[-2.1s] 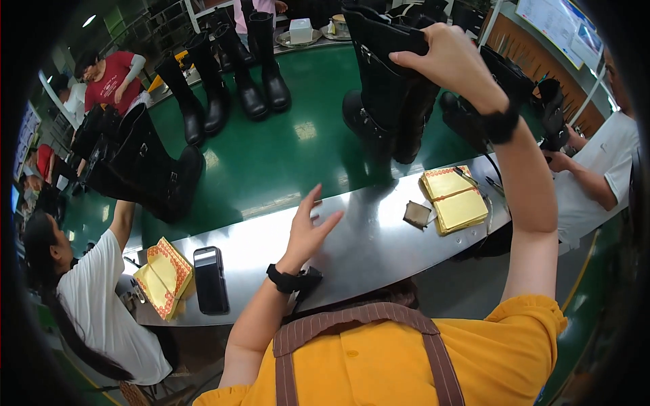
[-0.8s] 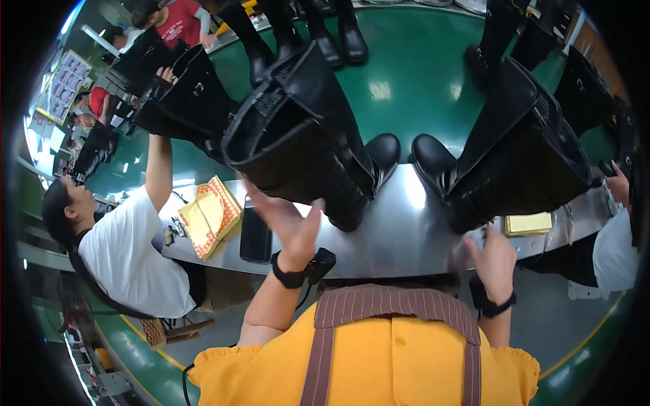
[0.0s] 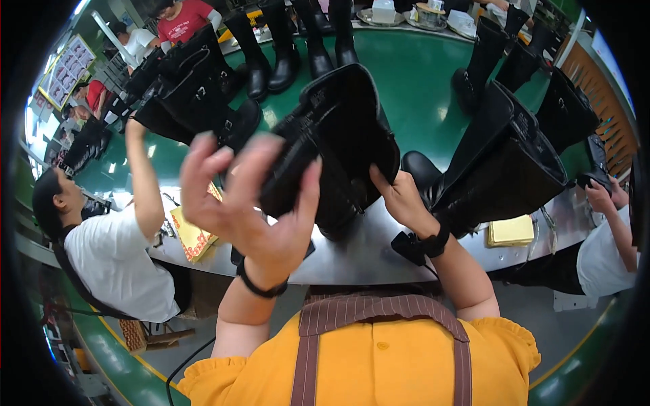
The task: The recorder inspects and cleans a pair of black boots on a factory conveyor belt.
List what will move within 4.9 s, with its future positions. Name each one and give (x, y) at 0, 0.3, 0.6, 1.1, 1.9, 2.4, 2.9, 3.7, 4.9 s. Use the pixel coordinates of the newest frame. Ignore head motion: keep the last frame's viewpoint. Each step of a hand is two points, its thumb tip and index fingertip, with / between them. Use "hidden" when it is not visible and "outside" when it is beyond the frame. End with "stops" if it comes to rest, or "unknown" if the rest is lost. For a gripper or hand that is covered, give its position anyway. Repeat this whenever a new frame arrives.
tall black quilted boot: (335, 152) (332, 150) (309, 153) (312, 159) (334, 160) (330, 151) (324, 156) (317, 159) (293, 166)
tall black quilted boot: (487, 173) (487, 173) (487, 173) (487, 173) (487, 173) (487, 173) (487, 173) (485, 169) (478, 194)
left hand: (307, 161)/(260, 137) (342, 189)/(324, 170) (341, 200)/(334, 190) (347, 228)/(341, 213) (339, 150)/(343, 108) (358, 217)/(337, 185) (358, 219)/(342, 198) (430, 218)/(426, 228) (365, 217)/(361, 199)
right hand: (371, 164)/(369, 170) (377, 176)/(374, 179) (366, 217)/(373, 209) (356, 214)/(360, 230) (356, 173)/(357, 193) (360, 169)/(365, 194) (421, 255)/(433, 255) (441, 231)/(445, 217) (428, 222)/(428, 206)

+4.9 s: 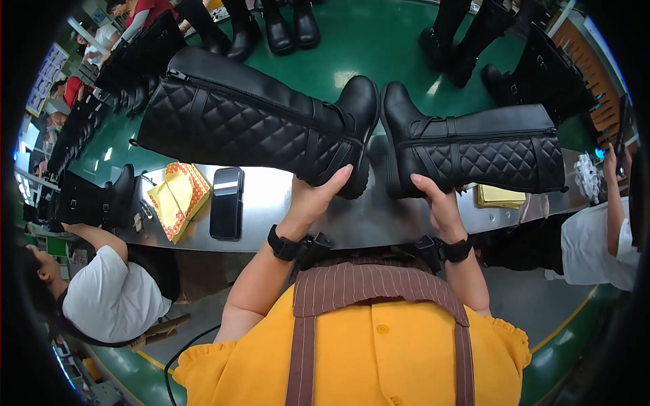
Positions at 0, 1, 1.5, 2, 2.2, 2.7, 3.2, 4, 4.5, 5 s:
tall black quilted boot: (269, 127) (339, 131) (339, 131) (339, 131) (339, 131) (285, 131) (292, 132) (256, 185) (436, 222) (330, 51)
tall black quilted boot: (467, 147) (439, 123) (437, 117) (437, 121) (440, 119) (474, 148) (467, 152) (387, 187) (497, 175) (435, 70)
left hand: (347, 174)/(342, 156) (327, 38)/(291, 68) (364, 67)/(335, 60) (234, 52)/(215, 44) (281, 156)/(257, 95) (348, 183)/(343, 161) (336, 184)/(351, 175) (359, 189)/(338, 139) (335, 139)/(350, 124) (303, 144)/(332, 133)
right hand: (415, 178)/(414, 162) (390, 192)/(404, 172) (388, 194)/(401, 173) (388, 193)/(403, 170) (387, 193)/(403, 172) (417, 182)/(416, 168) (431, 189)/(408, 177) (405, 131)/(383, 126) (455, 151)/(425, 138) (454, 155)/(427, 141)

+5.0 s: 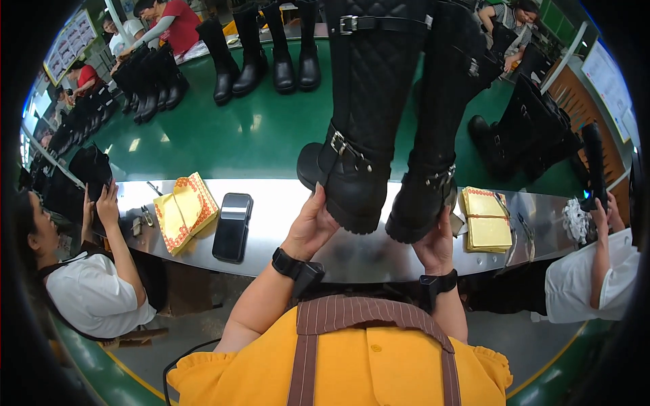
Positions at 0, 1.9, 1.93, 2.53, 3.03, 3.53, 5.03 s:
tall black quilted boot: (366, 112) (365, 140) (369, 143) (452, 224) (469, 210) (401, 32) (363, 47)
tall black quilted boot: (439, 127) (440, 173) (437, 176) (468, 271) (407, 226) (360, 40) (331, 47)
tall black buckled boot: (466, 91) (466, 91) (466, 91) (466, 91) (466, 91) hidden (452, 90)
left hand: (316, 183)/(341, 176) (332, 192)/(356, 183) (335, 192)/(358, 185) (341, 180)/(364, 186) (363, 209)/(357, 163) (299, 177)/(300, 172) (310, 181)/(312, 180)
right hand: (448, 204)/(424, 190) (396, 241)/(418, 183) (395, 250)/(414, 182) (437, 213)/(423, 189) (434, 224)/(443, 193) (365, 64)/(378, 67) (441, 54)/(451, 54)

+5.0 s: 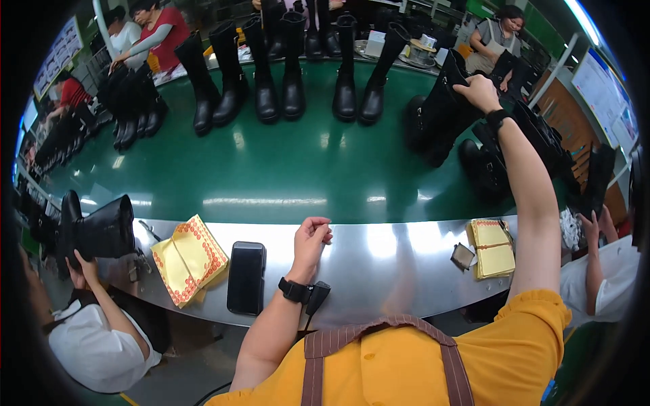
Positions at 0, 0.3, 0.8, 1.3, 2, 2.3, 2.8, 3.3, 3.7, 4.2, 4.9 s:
tall black quilted boot: (381, 73) (381, 73) (381, 73) (381, 73) (372, 76) (371, 79) (390, 88) stops
tall black buckled boot: (437, 107) (387, 105) (217, 132) (198, 138) stops
tall black buckled boot: (459, 120) (438, 117) (260, 86) (258, 107) stops
tall black quilted boot: (490, 167) (490, 167) (490, 167) (490, 167) (490, 167) (490, 167) (490, 167) (504, 154) (464, 208) (363, 197) (447, 250)
tall black quilted boot: hidden hidden (540, 162) (540, 162) (540, 162) (540, 162) (540, 162) (536, 172) (536, 221) (493, 231) (505, 223)
left hand: (325, 224)/(327, 222) (328, 224)/(331, 221) (327, 225)/(329, 222) (324, 228)/(327, 225) (330, 235)/(331, 231) (330, 235)/(331, 231) (321, 230)/(324, 228) (322, 225)/(324, 222) (440, 280)/(433, 205) (390, 249)/(388, 237) (419, 311)/(340, 284)
right hand: (456, 87)/(464, 86) (431, 38)/(440, 42) (224, 127)/(234, 104) (383, 94)/(382, 92) (354, 121)/(378, 117) (356, 125)/(377, 118) (411, 144)/(416, 127) (526, 143)/(537, 148) (507, 219)/(526, 169) (426, 284)/(458, 248) (436, 298)/(449, 292)

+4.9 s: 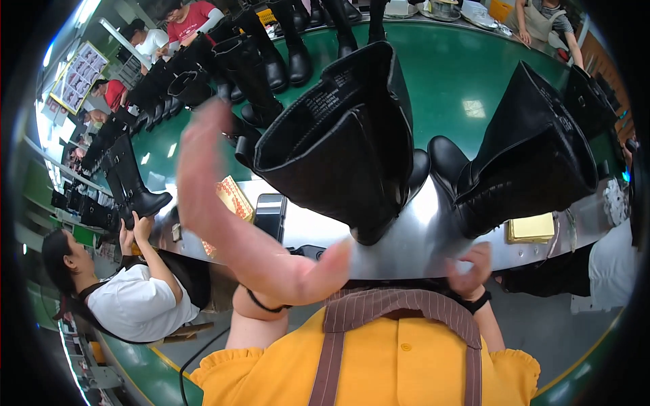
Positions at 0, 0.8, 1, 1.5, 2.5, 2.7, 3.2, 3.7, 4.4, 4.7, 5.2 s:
tall black quilted boot: (350, 152) (353, 161) (329, 161) (322, 158) (352, 117) (353, 107) (331, 155) (345, 152) stops
tall black quilted boot: (513, 162) (513, 162) (513, 162) (513, 162) (513, 162) (513, 162) (513, 162) (513, 162) (514, 160) (516, 160) (542, 168)
left hand: (337, 229)/(205, 164) (325, 215)/(264, 215) (361, 223)/(295, 198) (370, 233)/(362, 217) (334, 156)/(310, 89) (338, 139)/(371, 91) (378, 232)/(359, 204) (358, 235)/(323, 218) (453, 207)/(448, 209) (460, 209)/(454, 217) (517, 174)/(521, 145)
right hand: (452, 256)/(466, 249) (390, 175)/(392, 169) (390, 216)/(393, 210) (376, 211)/(379, 229) (365, 146)/(366, 175) (370, 144)/(369, 173) (378, 132)/(383, 175) (455, 245)/(466, 254) (484, 216)/(497, 195) (464, 227)/(480, 204) (459, 231)/(469, 209)

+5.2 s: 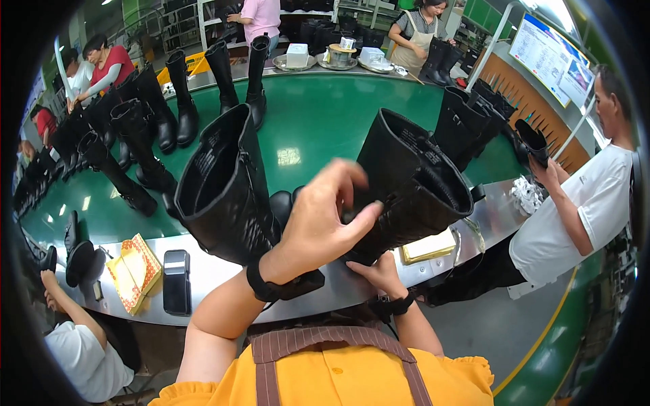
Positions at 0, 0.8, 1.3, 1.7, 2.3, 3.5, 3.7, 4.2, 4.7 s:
tall black quilted boot: (232, 198) (232, 198) (232, 198) (232, 198) (232, 198) (258, 204) (259, 202) (273, 195) (264, 197)
tall black quilted boot: (406, 193) (410, 206) (409, 207) (422, 206) (398, 207) (365, 219) (365, 220) (377, 217) (377, 217)
left hand: (372, 203)/(374, 178) (381, 210)/(368, 169) (392, 220)/(381, 226) (411, 217)/(410, 236) (308, 306)/(302, 307) (298, 269)/(283, 247) (297, 271)/(282, 249) (300, 274)/(271, 241) (298, 270)/(270, 239)
right hand: (351, 264)/(358, 243) (356, 277)/(368, 255) (357, 277)/(369, 255) (358, 275)/(368, 257) (359, 273)/(370, 253) (319, 290)/(336, 257) (321, 289)/(338, 258) (364, 279)/(368, 249) (383, 253)/(392, 234)

